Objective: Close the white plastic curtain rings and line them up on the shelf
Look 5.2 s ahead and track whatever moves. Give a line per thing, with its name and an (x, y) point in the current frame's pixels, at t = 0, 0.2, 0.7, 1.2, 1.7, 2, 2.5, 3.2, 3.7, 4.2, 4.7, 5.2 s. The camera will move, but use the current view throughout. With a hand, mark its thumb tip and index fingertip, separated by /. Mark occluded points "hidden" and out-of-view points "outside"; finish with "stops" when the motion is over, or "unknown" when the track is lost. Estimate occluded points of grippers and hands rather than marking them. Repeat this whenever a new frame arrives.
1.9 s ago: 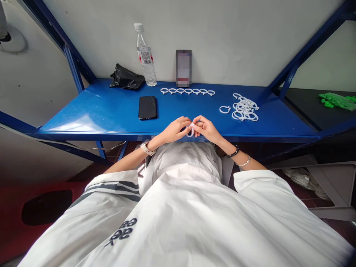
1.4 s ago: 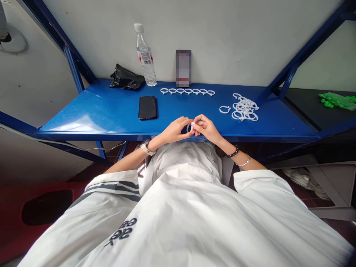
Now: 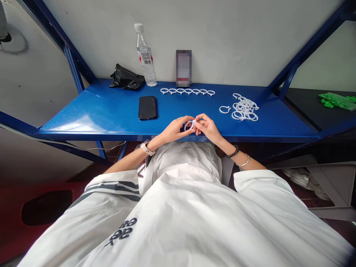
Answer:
left hand: (196, 129)/(195, 122) (196, 130)/(194, 123) (197, 131)/(193, 127) (197, 130)/(193, 127) (196, 131)/(193, 126) (196, 131)/(192, 127) (195, 130)/(192, 128) (194, 129)/(192, 128) (195, 130)/(193, 127) (196, 130)/(193, 126) (194, 125)/(188, 127) (194, 132)/(189, 131)
right hand: (194, 122)/(196, 122) (194, 122)/(195, 122) (193, 122)/(195, 123) (193, 122)/(195, 123) (195, 120)/(195, 123) (192, 123)/(195, 123) (193, 124)/(194, 124) (193, 123)/(195, 124) (194, 121)/(196, 123) (195, 121)/(195, 122) (192, 125)/(193, 126) (194, 129)/(192, 130)

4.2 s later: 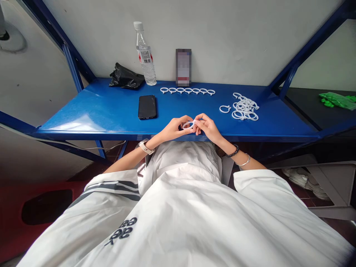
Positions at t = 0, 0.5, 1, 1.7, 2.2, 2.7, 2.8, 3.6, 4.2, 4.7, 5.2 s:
white plastic curtain ring: (188, 125) (186, 124) (188, 125) (187, 127) (188, 127) (188, 127) (188, 128) (189, 130) stops
left hand: (196, 130)/(193, 125) (194, 124)/(188, 127) (194, 131)/(189, 130) (189, 132)/(188, 131) (190, 132)/(190, 130) (188, 131)/(191, 129) (187, 130)/(190, 130) (191, 135)/(186, 134) (190, 137)/(187, 135) stops
right hand: (195, 120)/(195, 122) (192, 124)/(193, 126) (194, 128)/(192, 129) (193, 129)/(191, 129) (192, 129)/(191, 129) (191, 131)/(191, 129) (191, 132)/(191, 129) (190, 133)/(190, 129) (189, 136)/(191, 132) (188, 137)/(191, 134) (188, 137)/(192, 135)

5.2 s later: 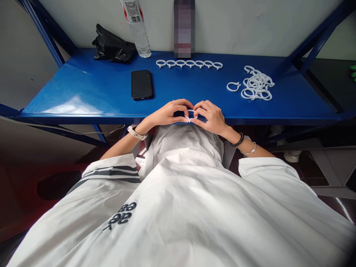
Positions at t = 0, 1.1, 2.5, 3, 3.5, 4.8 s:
left hand: (192, 121)/(188, 120) (193, 120)/(188, 119) (198, 114)/(191, 115) (195, 120)/(189, 119) (194, 114)/(188, 115) (196, 125)/(190, 125)
right hand: (189, 120)/(194, 118) (190, 119)/(196, 119) (195, 113)/(200, 120) (193, 120)/(196, 122) (196, 118)/(197, 121) (193, 124)/(194, 124)

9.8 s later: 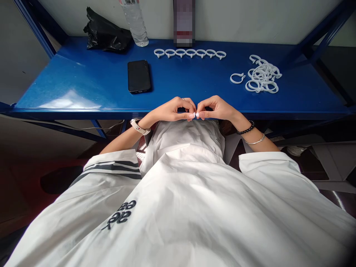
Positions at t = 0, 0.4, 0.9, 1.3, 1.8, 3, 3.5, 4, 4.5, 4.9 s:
left hand: (198, 120)/(190, 122) (198, 122)/(192, 121) (198, 118)/(189, 121) (198, 119)/(189, 121) (198, 120)/(190, 121) (199, 115)/(191, 120) (199, 115)/(193, 115) (198, 114)/(194, 114) stops

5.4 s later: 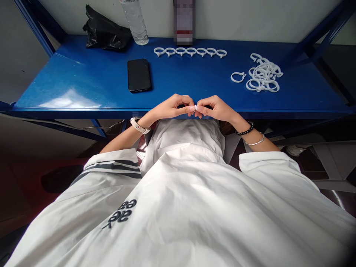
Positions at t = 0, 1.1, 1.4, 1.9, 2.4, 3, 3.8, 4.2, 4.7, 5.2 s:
left hand: (199, 111)/(192, 115) (200, 109)/(194, 116) (200, 109)/(194, 116) (200, 108)/(193, 116) (200, 109)/(193, 116) (198, 114)/(193, 115) (198, 116)/(193, 118) stops
right hand: (197, 111)/(197, 117) (197, 109)/(194, 117) (197, 109)/(194, 117) (197, 108)/(194, 116) (197, 108)/(195, 117) (195, 115)/(197, 117) (198, 115)/(196, 117) (196, 119)/(196, 119) stops

